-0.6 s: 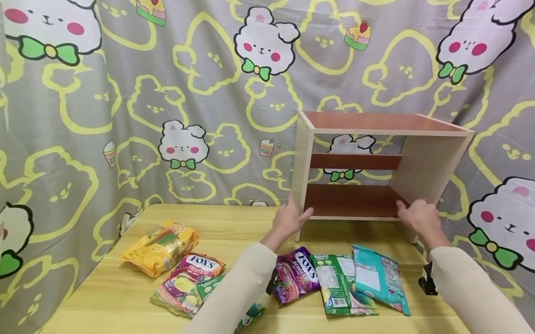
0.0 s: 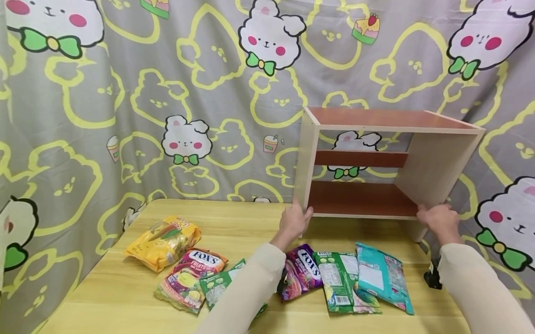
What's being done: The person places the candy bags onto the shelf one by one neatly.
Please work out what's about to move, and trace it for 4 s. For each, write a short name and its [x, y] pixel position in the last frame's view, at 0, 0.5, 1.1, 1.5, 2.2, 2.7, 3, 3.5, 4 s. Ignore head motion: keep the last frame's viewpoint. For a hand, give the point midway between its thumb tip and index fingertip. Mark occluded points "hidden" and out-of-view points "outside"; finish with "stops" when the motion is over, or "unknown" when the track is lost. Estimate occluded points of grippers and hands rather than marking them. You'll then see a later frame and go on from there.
small wooden shelf with brown boards: [380, 172] [380, 171] [380, 171] [380, 171] [380, 171] [378, 171] [373, 172] [358, 172] [334, 170]
left hand: [305, 205] [308, 210] [308, 211] [307, 212] [307, 215] [305, 216] [299, 216] [282, 215] [263, 213]
right hand: [440, 210] [435, 213] [435, 217] [435, 218] [434, 218] [432, 219] [427, 218] [410, 222] [388, 222]

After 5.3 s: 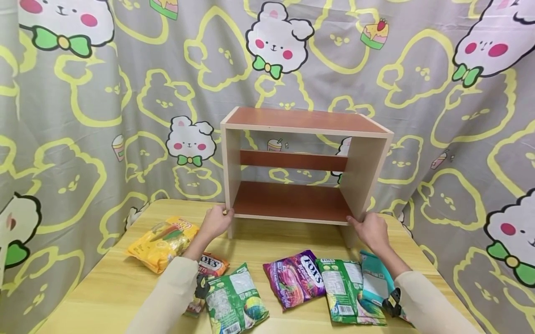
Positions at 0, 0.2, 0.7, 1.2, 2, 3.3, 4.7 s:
right hand: [357, 226] [355, 226] [356, 225] [357, 226] [355, 225] [355, 225] [381, 246]

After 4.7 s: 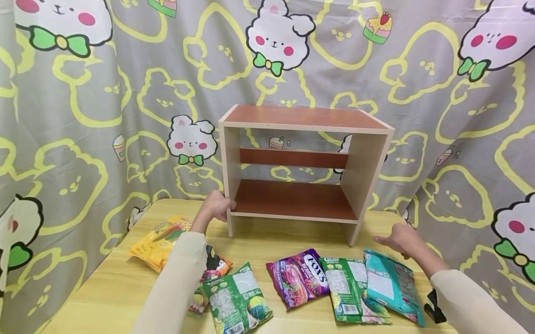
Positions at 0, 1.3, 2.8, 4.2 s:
teal Fox's candy bag: [392, 285] [390, 281] [387, 269] [389, 261]
right hand: [385, 245] [395, 269] [395, 270] [399, 257]

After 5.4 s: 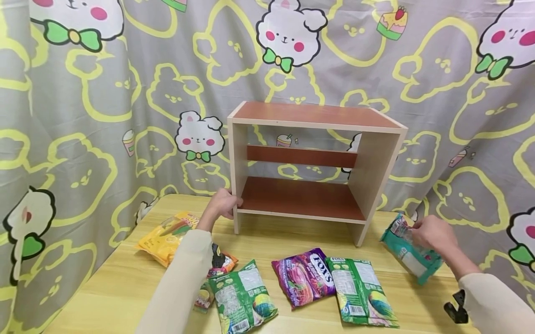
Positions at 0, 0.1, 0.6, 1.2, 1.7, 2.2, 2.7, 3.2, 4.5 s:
teal Fox's candy bag: [410, 249] [411, 249] [412, 249] [405, 257] [397, 266] [396, 267] [397, 267] [395, 267] [397, 258]
right hand: [418, 238] [419, 239] [416, 239] [400, 250] [389, 264] [390, 268] [400, 254] [393, 259] [397, 262]

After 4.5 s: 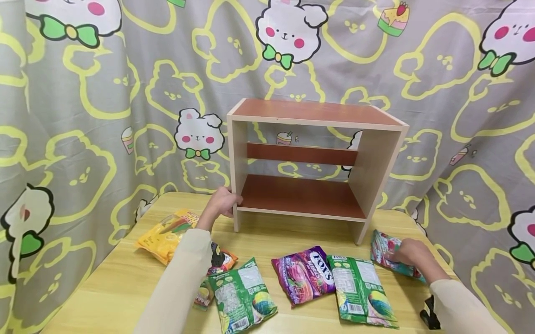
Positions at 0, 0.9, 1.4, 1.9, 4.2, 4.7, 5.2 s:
teal Fox's candy bag: [397, 256] [397, 256] [397, 256] [398, 257] [407, 269] stops

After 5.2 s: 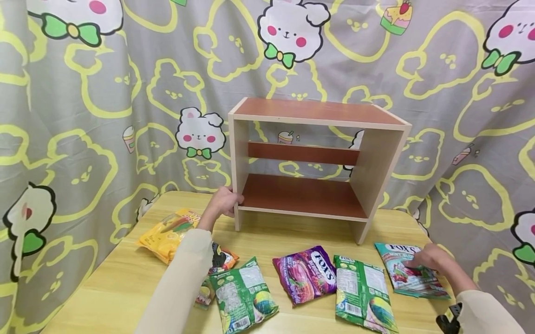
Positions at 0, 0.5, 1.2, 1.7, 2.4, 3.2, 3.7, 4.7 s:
teal Fox's candy bag: [410, 271] [410, 271] [410, 267] [409, 264] [406, 260] [406, 257] [403, 251] [361, 246]
right hand: [419, 261] [420, 264] [415, 259] [415, 255] [414, 253] [413, 247] [409, 243] [363, 237]

